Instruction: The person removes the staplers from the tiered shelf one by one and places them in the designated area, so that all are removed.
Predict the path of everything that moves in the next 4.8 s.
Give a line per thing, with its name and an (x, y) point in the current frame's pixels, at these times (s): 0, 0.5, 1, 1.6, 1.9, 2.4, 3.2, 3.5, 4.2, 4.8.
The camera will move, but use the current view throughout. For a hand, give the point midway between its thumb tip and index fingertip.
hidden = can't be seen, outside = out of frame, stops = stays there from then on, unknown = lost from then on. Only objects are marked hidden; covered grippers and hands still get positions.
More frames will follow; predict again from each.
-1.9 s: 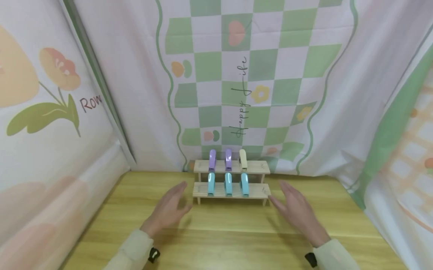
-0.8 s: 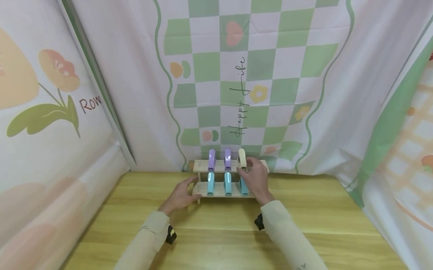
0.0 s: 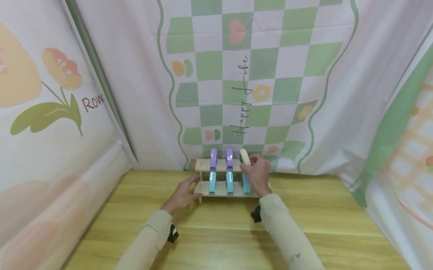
cream stapler: (245, 157) (257, 159) (282, 163) (290, 175) (288, 178) (287, 181) stops
right hand: (254, 161) (267, 162) (292, 167) (300, 178) (296, 181) (296, 185) (288, 172) (263, 162) (238, 157) (239, 158)

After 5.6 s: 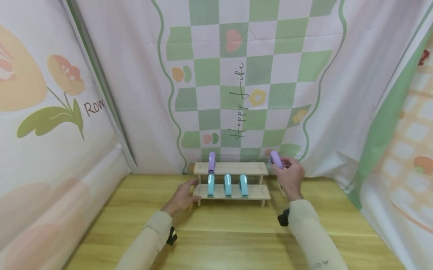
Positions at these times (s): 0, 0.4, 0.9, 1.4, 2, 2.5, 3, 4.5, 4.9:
purple stapler: (276, 160) (298, 166) (305, 172) (306, 181) (305, 184) (305, 184) hidden (305, 186) (305, 186)
right hand: (286, 162) (307, 168) (315, 175) (314, 184) (314, 188) (314, 186) (295, 169) (220, 164) (226, 164)

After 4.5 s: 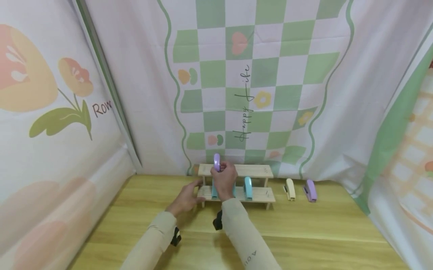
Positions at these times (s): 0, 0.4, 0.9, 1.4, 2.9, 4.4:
purple stapler: (217, 162) (222, 163) (252, 161) (305, 170) (327, 188) (328, 192)
right hand: (224, 166) (230, 166) (260, 165) (316, 175) (337, 193) (257, 184)

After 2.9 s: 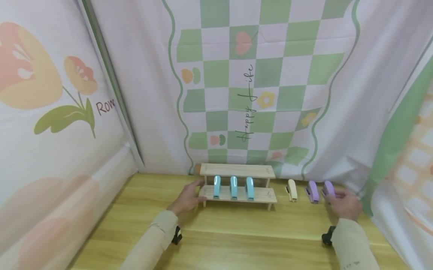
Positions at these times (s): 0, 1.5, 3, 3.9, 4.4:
light blue stapler: (250, 187) (250, 187) (299, 203) (300, 211) (300, 212)
right hand: (340, 194) (259, 184) (308, 199) (310, 206) (281, 192)

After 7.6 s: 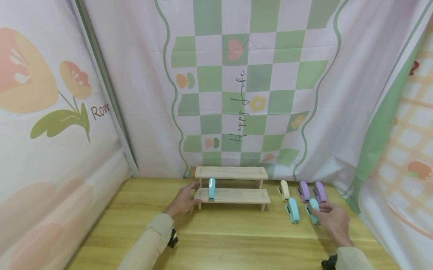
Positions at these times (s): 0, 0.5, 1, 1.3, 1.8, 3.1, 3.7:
light blue stapler: (212, 188) (212, 188) (212, 188) (212, 188) (212, 187) (258, 193) (322, 199)
right hand: (325, 208) (303, 197) (255, 190) (231, 188) (220, 188) (269, 194) (331, 201)

